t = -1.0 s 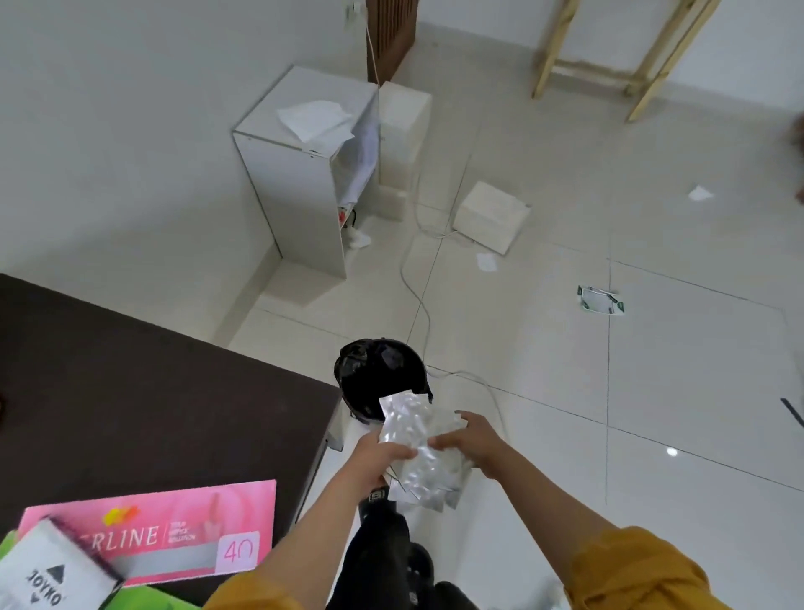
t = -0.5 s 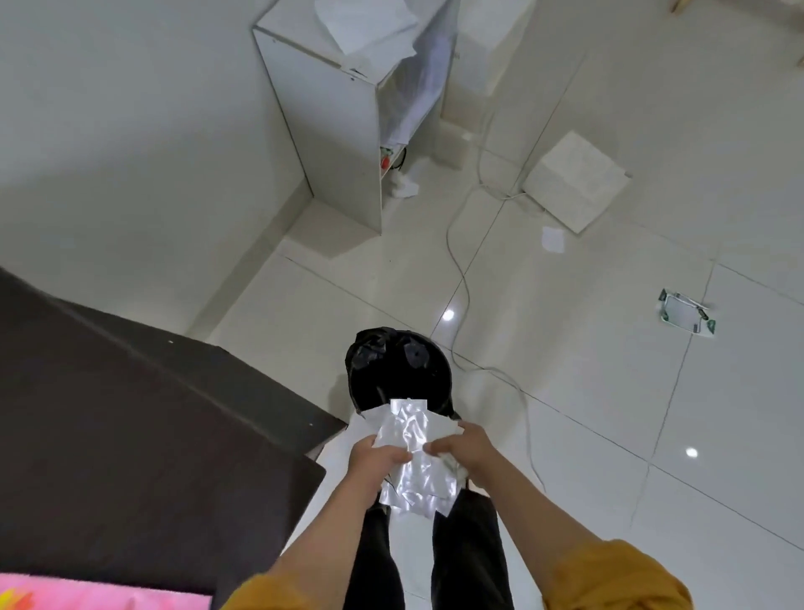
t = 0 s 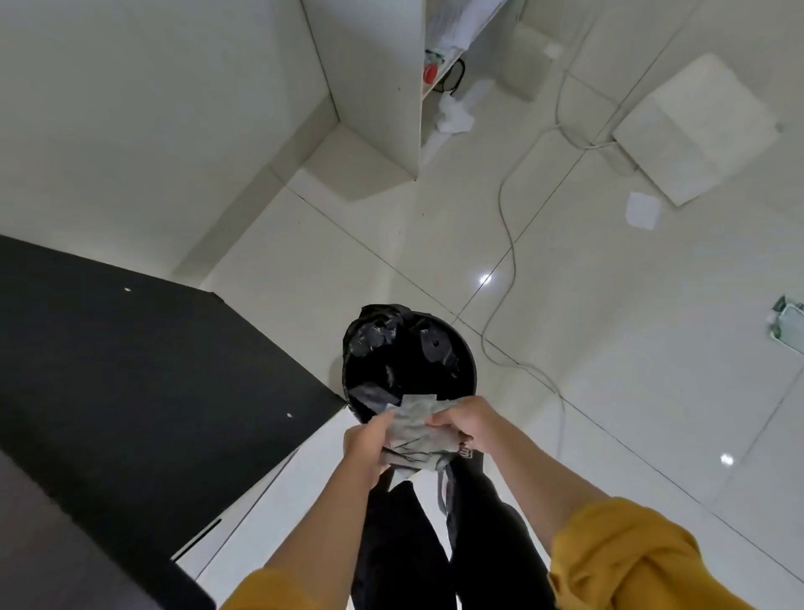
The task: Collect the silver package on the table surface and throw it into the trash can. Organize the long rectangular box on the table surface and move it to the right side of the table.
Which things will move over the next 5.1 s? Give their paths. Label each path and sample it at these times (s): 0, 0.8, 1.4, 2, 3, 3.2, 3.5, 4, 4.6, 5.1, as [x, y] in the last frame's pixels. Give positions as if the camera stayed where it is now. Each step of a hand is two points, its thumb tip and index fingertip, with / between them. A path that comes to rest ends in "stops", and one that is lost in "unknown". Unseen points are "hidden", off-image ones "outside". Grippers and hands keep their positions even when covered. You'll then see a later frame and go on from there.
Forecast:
silver foil package: [418, 435] [396, 372] [396, 372] hidden hidden hidden hidden hidden hidden hidden
left hand: [407, 410]/[397, 429] [386, 475]/[394, 526] outside outside outside outside outside outside outside outside
right hand: [424, 427]/[436, 420] [425, 461]/[420, 471] outside outside outside outside outside outside outside outside

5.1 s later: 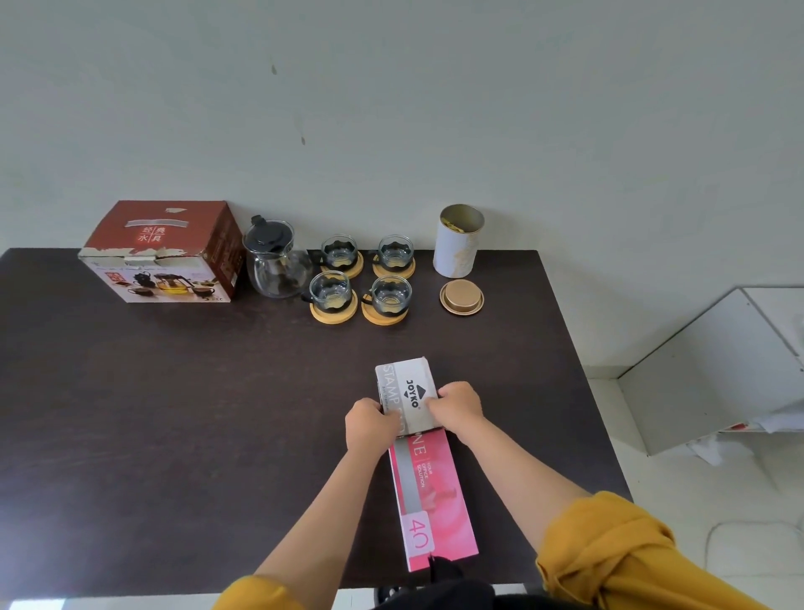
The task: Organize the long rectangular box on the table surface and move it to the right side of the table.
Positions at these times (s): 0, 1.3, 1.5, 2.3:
long pink rectangular box: [427, 475] [521, 392] [536, 341] [532, 305]
grey Joyko stamp pad box: [408, 395] [493, 335] [509, 304] [499, 277]
left hand: [390, 415]/[386, 423] [490, 338]/[488, 334] [510, 297]/[513, 296] [500, 269]/[506, 271]
right hand: [430, 402]/[432, 413] [522, 336]/[523, 329] [538, 297]/[537, 295] [526, 266]/[526, 272]

